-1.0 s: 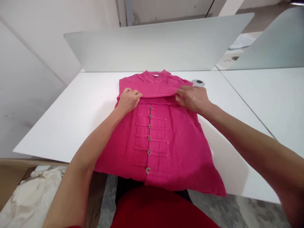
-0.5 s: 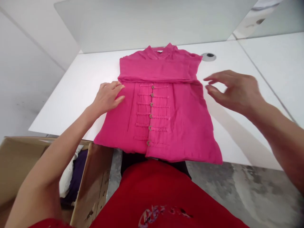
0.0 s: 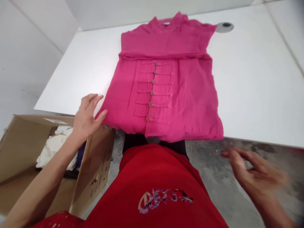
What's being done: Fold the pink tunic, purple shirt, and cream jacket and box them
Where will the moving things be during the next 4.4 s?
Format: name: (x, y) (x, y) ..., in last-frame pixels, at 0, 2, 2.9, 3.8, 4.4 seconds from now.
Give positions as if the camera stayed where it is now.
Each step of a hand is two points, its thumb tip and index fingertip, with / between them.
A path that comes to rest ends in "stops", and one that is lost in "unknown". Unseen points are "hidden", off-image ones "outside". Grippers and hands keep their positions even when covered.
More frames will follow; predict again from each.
left hand: (106, 111)/(105, 98) (110, 129)/(111, 127) (110, 136)/(107, 134) (100, 137)/(95, 127) (128, 134)/(126, 126)
right hand: (231, 153)/(228, 153) (188, 149)/(188, 149) (190, 159)/(193, 165) unknown

